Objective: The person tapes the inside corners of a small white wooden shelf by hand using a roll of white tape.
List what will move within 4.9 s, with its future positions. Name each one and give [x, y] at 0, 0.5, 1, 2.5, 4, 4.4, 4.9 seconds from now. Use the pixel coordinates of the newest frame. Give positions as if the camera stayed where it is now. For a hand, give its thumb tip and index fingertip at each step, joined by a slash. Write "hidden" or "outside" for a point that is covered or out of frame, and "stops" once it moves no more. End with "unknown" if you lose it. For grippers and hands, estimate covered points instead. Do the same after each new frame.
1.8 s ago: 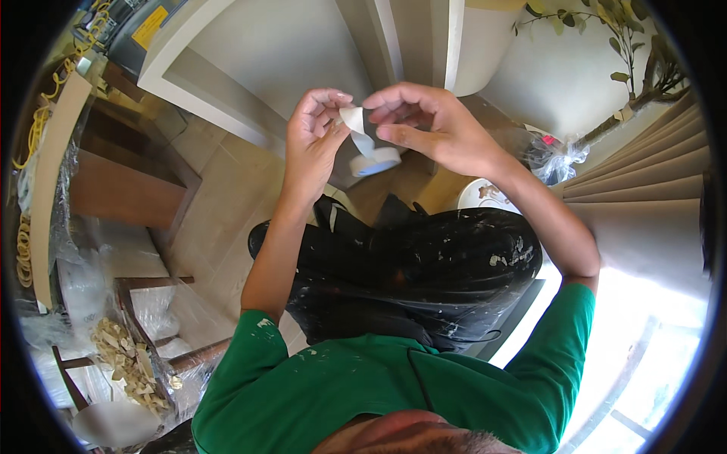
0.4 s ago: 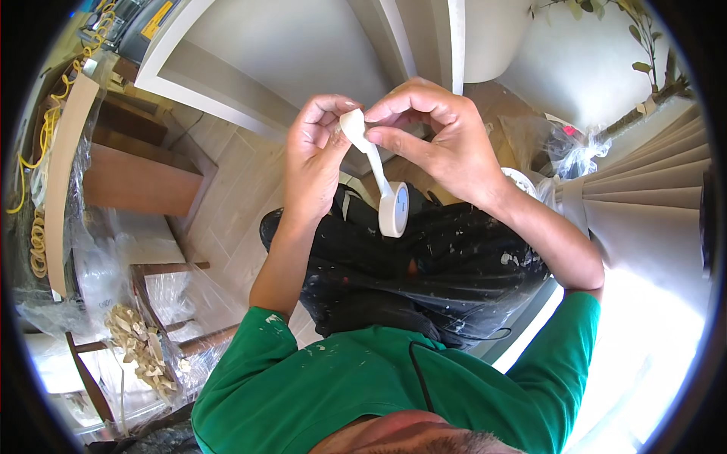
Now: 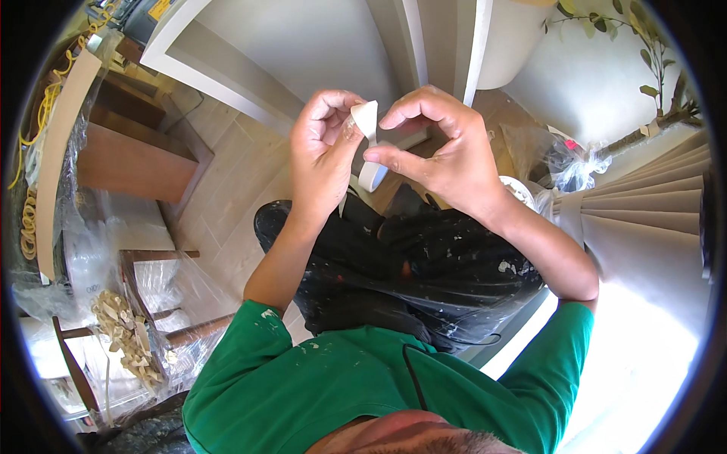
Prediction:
roll of white masking tape: [373, 174] [388, 217] [367, 197] [382, 229] [360, 237] [367, 222] [357, 233]
left hand: [364, 115]/[362, 102] [376, 125]/[366, 116] [374, 124]/[361, 115] [404, 157]/[404, 160] [377, 196]/[378, 200] [384, 176]/[362, 186] [378, 157]/[355, 165]
right hand: [379, 150]/[389, 127] [399, 152]/[408, 135] [399, 150]/[402, 138] [441, 120]/[436, 116] [474, 100]/[467, 91] [484, 133]/[483, 120] [482, 143]/[485, 130]

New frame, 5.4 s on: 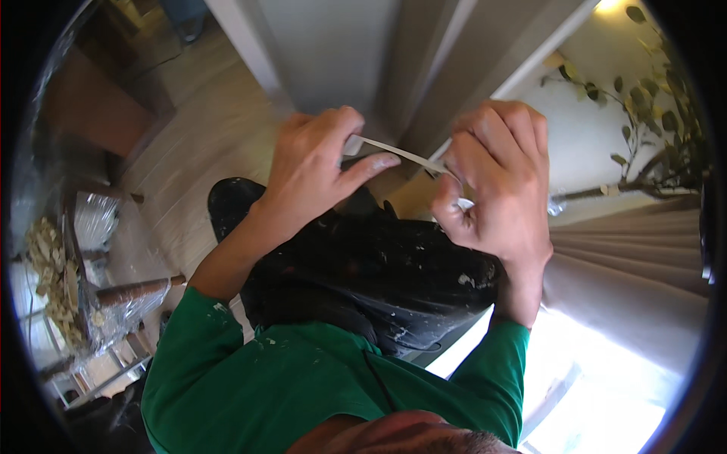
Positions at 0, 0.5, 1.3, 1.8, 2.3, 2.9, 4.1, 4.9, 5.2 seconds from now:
roll of white masking tape: [360, 218] [369, 223] [381, 197] [391, 132] [378, 165] [403, 206] [398, 213] stops
left hand: [387, 161]/[359, 132] [415, 193]/[420, 135] [420, 79]/[413, 82] [432, 51]/[425, 46] [411, 38]/[413, 34] [362, 121]/[358, 115] [373, 115]/[370, 113] stops
right hand: [455, 180]/[465, 160] [451, 161]/[461, 144] [416, 158]/[435, 149] [389, 164]/[404, 157] [384, 169]/[384, 159] [401, 195]/[401, 169] [390, 201]/[390, 179] [385, 199]/[391, 179] [385, 197]/[390, 177]

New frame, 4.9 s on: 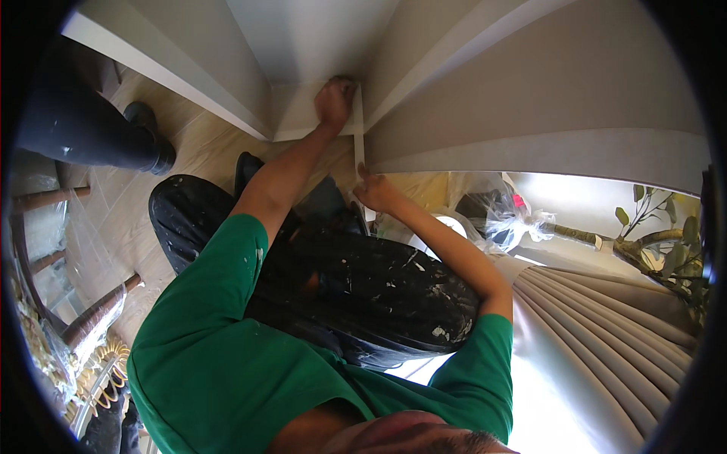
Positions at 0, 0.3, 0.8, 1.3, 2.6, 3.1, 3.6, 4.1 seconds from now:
left hand: [353, 85]/[348, 85] [355, 85]/[350, 84] [354, 86]/[350, 85] [353, 86]/[349, 85] [352, 103]/[354, 93] [352, 103]/[357, 83] [344, 118]/[355, 99] [349, 157]/[352, 147]

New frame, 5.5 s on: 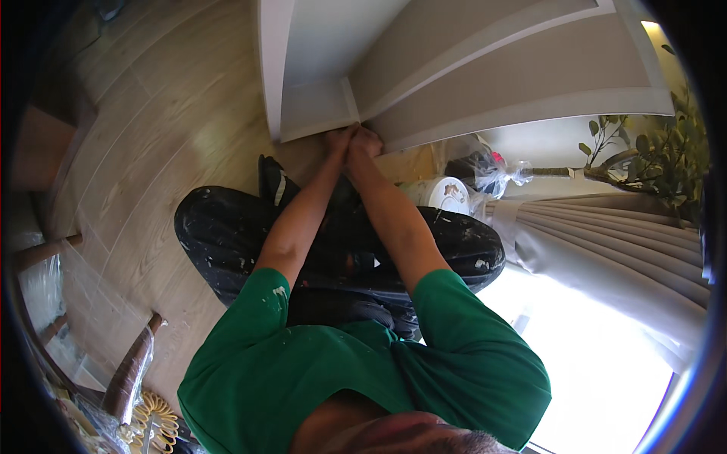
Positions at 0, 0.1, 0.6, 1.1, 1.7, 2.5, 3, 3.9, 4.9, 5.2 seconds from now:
roll of white masking tape: hidden hidden [377, 176] [374, 181] [334, 140] [315, 138] [320, 176] [296, 178] [286, 171] [286, 169]
left hand: [353, 121]/[347, 123] [345, 116]/[342, 116] [353, 118]/[341, 112] [349, 118]/[341, 117] [319, 126]/[314, 118] [320, 139]/[305, 118] [316, 159]/[306, 145] [284, 157]/[292, 161] [275, 149]/[280, 151] [274, 147]/[280, 150]
right hand: [357, 126]/[358, 129] [350, 121]/[352, 124] [351, 126]/[352, 127] [346, 134]/[347, 135] [357, 130]/[359, 121] [344, 119]/[352, 99] [344, 104]/[363, 83] [276, 96]/[276, 93] [266, 96]/[277, 92] [264, 95]/[275, 92]

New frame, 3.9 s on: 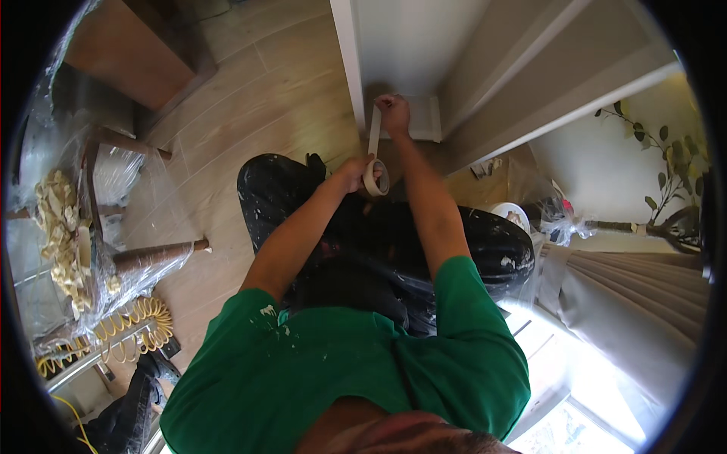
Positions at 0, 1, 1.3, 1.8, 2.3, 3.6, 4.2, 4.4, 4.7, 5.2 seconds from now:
right hand: [377, 102]/[378, 100] [369, 101]/[379, 101] [367, 100]/[377, 100] [368, 100]/[377, 101] [367, 100]/[376, 101] [366, 102]/[376, 104] [365, 109]/[376, 108] [365, 109]/[376, 109] [365, 109]/[375, 107] [371, 132]/[367, 121]

